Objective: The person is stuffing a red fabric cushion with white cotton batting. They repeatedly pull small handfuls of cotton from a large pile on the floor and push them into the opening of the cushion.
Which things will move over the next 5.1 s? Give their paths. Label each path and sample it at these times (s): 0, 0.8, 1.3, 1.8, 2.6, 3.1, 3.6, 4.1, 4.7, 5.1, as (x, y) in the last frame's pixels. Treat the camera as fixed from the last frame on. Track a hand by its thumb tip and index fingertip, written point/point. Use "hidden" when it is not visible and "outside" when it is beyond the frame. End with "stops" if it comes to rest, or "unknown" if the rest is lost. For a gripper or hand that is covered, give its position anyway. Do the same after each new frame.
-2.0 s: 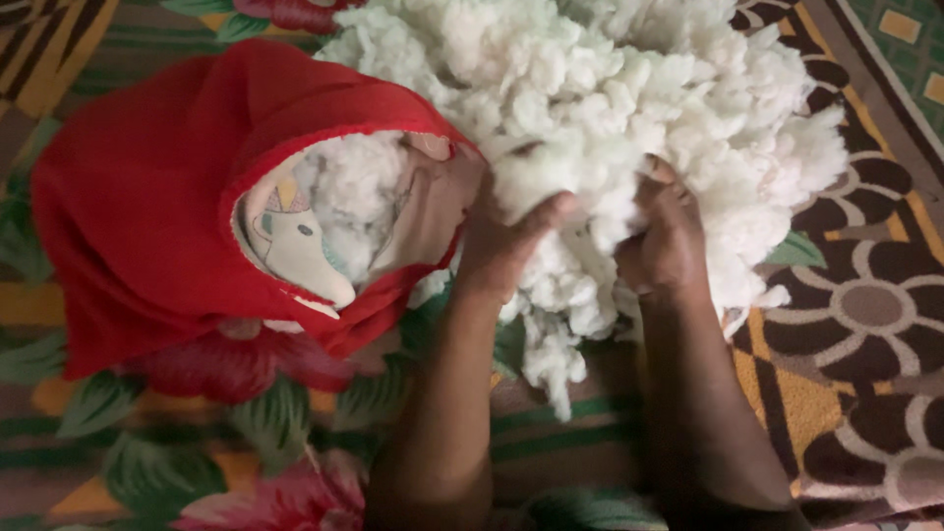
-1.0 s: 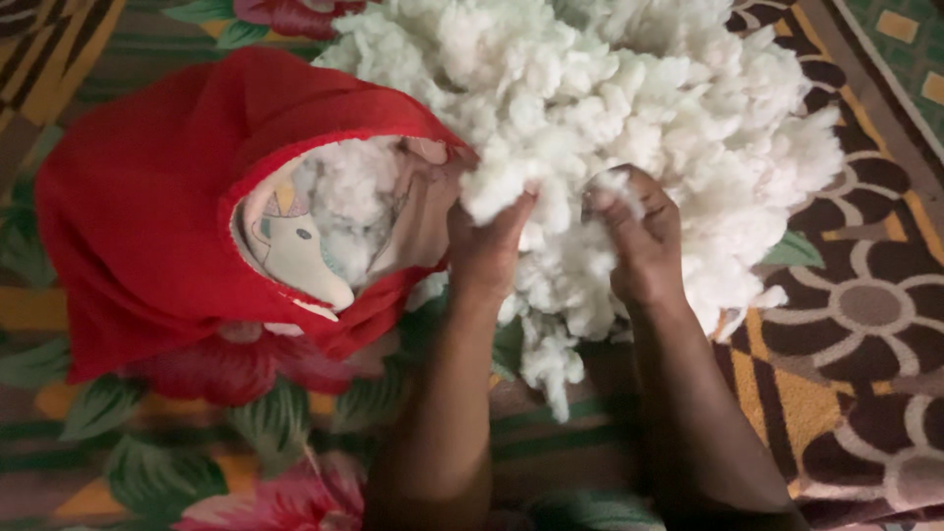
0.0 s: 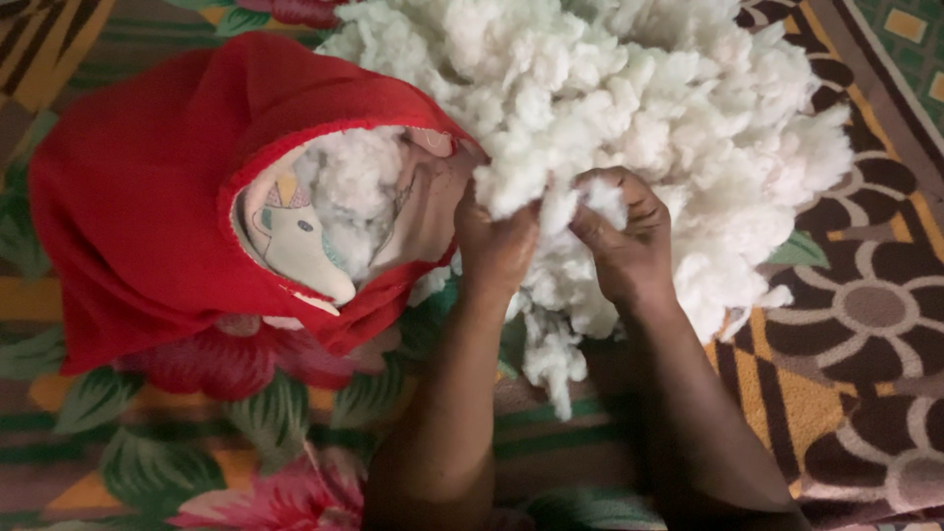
handful of white cotton batting: (538, 177) (556, 173) (526, 174) (496, 174) (491, 168) (531, 173) (564, 177) (565, 177) (556, 199) (549, 204)
left hand: (543, 184)/(534, 155) (565, 199)/(548, 167) (538, 186)/(527, 163) (489, 167)/(461, 155) (482, 165)/(454, 144) (526, 172)/(507, 155) (577, 204)/(564, 170) (568, 194)/(520, 136) (493, 172)/(486, 160) (482, 177)/(467, 157)
right hand: (565, 211)/(578, 189) (584, 197)/(582, 171) (620, 192)/(610, 182) (607, 214)/(609, 194) (582, 211)/(588, 192) (606, 173)/(599, 180) (598, 179)/(592, 158) (592, 187)/(599, 170) (614, 182)/(619, 185) (609, 190)/(603, 168)

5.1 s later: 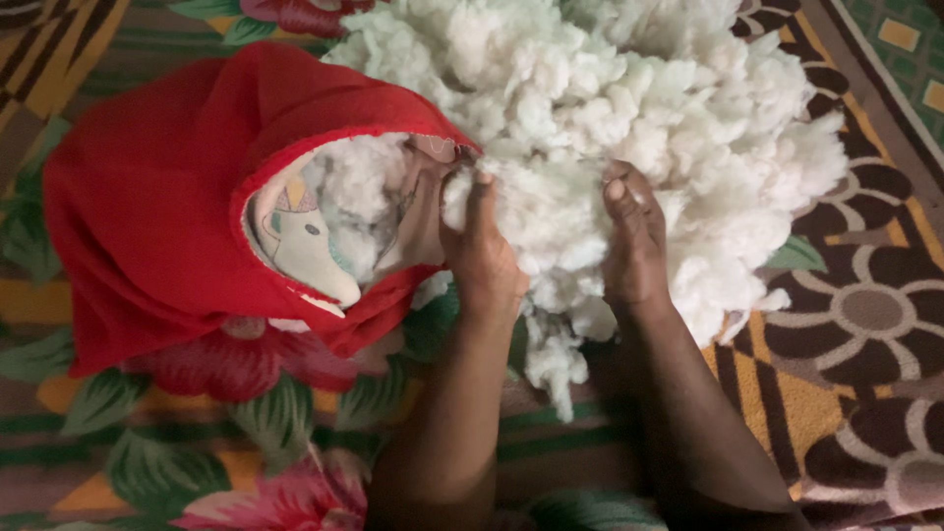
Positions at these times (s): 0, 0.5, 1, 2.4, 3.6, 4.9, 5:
handful of white cotton batting: (549, 209) (571, 211) (577, 215) (572, 217) (569, 223) (593, 224) (594, 222)
left hand: (482, 182)/(468, 163) (558, 198)/(535, 167) (551, 194)/(539, 180) (556, 182)/(545, 179) (554, 204)/(549, 176) (581, 207)/(570, 195) (571, 201)/(561, 190)
right hand: (607, 195)/(602, 174) (596, 212)/(603, 180) (615, 208)/(599, 185) (597, 191)/(597, 187) (585, 200)/(590, 198) (643, 180)/(631, 161) (646, 192)/(633, 172)

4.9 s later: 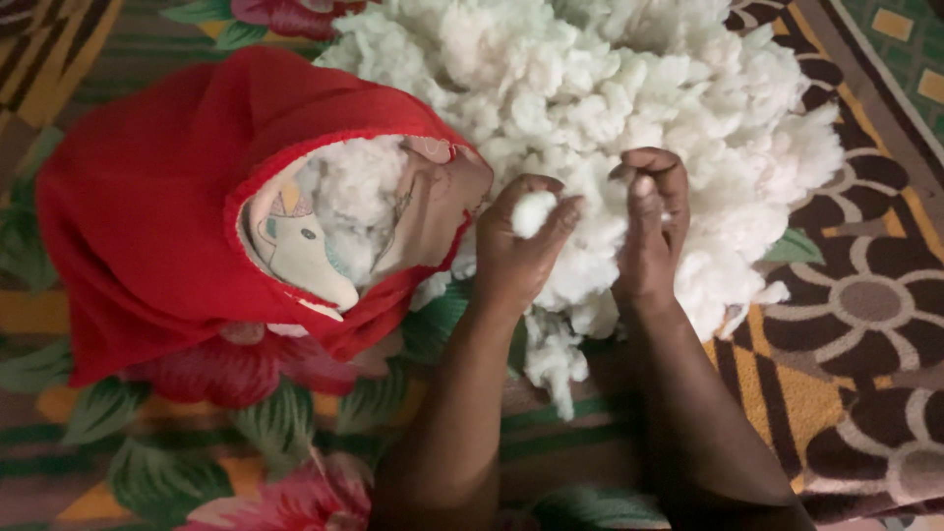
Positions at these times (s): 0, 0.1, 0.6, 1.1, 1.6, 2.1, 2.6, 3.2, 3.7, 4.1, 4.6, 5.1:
handful of white cotton batting: (590, 224) (591, 222) (600, 234) (599, 213) (594, 210) (581, 223) (584, 219) (586, 225) (619, 205) (570, 190) (557, 199) (577, 200)
left hand: (577, 208)/(566, 195) (567, 201)/(558, 190) (606, 234)/(588, 227) (593, 227)/(551, 157) (571, 199)/(559, 191) (526, 191)/(514, 185) (568, 196)/(560, 191) (485, 184)/(487, 180) (578, 215)/(566, 176) (552, 184)/(545, 178) (465, 172)/(469, 168) (553, 191)/(538, 177)
right hand: (639, 179)/(627, 160) (641, 192)/(629, 172) (634, 179)/(621, 180) (621, 199)/(625, 165) (630, 197)/(604, 173) (616, 186)/(610, 170) (599, 206)/(591, 191) (643, 177)/(627, 166) (669, 174)/(645, 154) (611, 196)/(583, 143) (632, 178)/(657, 146) (564, 212)/(573, 166)

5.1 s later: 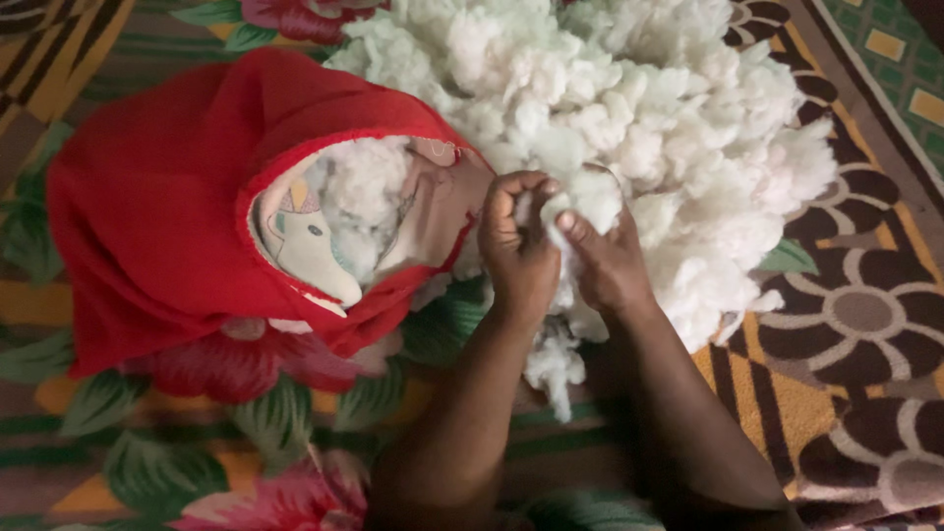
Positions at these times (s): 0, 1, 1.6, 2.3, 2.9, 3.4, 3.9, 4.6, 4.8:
handful of white cotton batting: (581, 204) (651, 196) (659, 203) (606, 219) (612, 213) (623, 196) (605, 198) stops
left hand: (558, 193)/(544, 180) (631, 265)/(609, 185) (619, 312)/(608, 289) (550, 188)/(536, 187) (546, 188)/(529, 168) (542, 179)/(538, 164) (490, 171)/(484, 169) (571, 198)/(564, 190) (540, 184)/(535, 173)
right hand: (568, 215)/(577, 170) (695, 170)/(664, 152) (689, 174)/(655, 167) (627, 239)/(618, 185) (645, 190)/(655, 165) (669, 179)/(648, 162) (656, 183)/(641, 155) (611, 193)/(621, 165) (628, 178)/(639, 164)

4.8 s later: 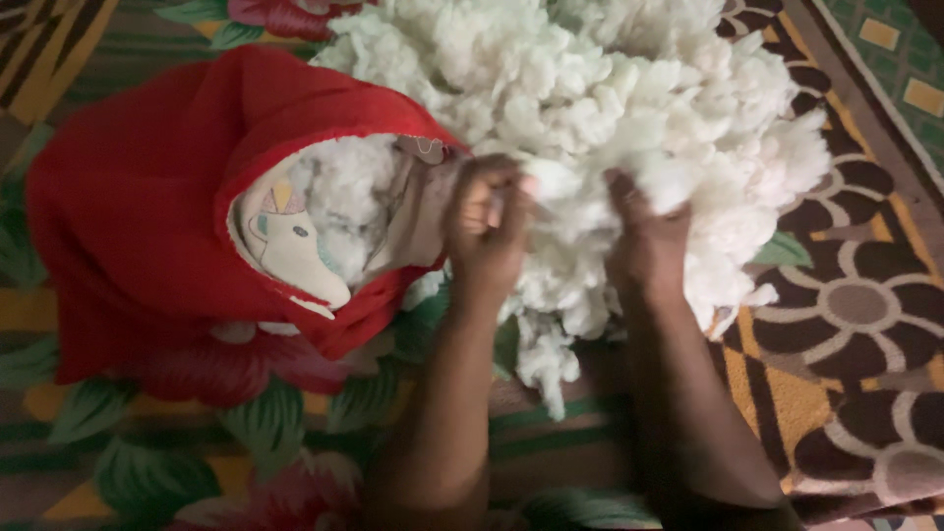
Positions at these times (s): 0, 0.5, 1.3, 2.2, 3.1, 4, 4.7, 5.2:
handful of white cotton batting: (599, 192) (603, 202) (572, 196) (571, 204) (544, 201) (570, 214) (570, 210) (562, 205)
left hand: (529, 185)/(524, 174) (558, 212)/(560, 202) (528, 182)/(521, 179) (528, 189)/(532, 162) (469, 177)/(463, 167) (561, 197)/(548, 195) (545, 192)/(516, 171) (527, 183)/(525, 186)
right hand: (617, 177)/(629, 163) (621, 177)/(623, 157) (577, 191)/(585, 158) (663, 173)/(594, 163) (618, 165)/(609, 158) (599, 183)/(615, 165) (651, 178)/(602, 148) (630, 174)/(599, 158)

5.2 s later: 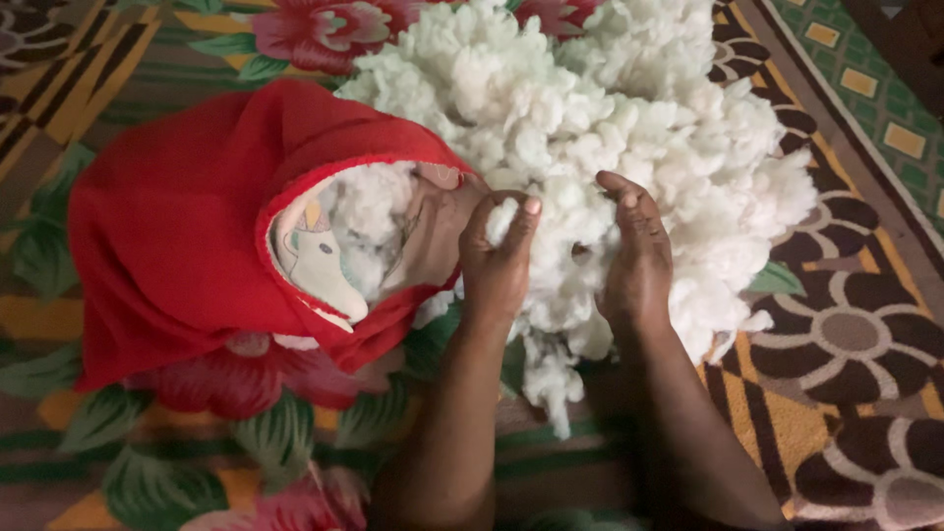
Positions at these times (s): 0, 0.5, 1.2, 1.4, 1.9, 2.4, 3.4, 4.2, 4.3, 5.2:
handful of white cotton batting: (566, 224) (568, 219) (565, 230) (552, 227) (541, 229) (582, 241) (545, 229) (568, 238) (569, 241) (573, 252)
left hand: (534, 202)/(532, 205) (503, 195)/(500, 195) (549, 208)/(537, 206) (518, 199)/(507, 199) (499, 205)/(495, 194) (576, 229)/(557, 212) (504, 200)/(496, 190) (536, 210)/(534, 208) (532, 212)/(531, 210) (555, 228)/(543, 206)
right hand: (630, 197)/(601, 181) (661, 184)/(651, 179) (603, 206)/(596, 211) (608, 206)/(603, 208) (607, 204)/(606, 206) (640, 214)/(624, 187) (612, 213)/(613, 195) (622, 210)/(620, 210) stops

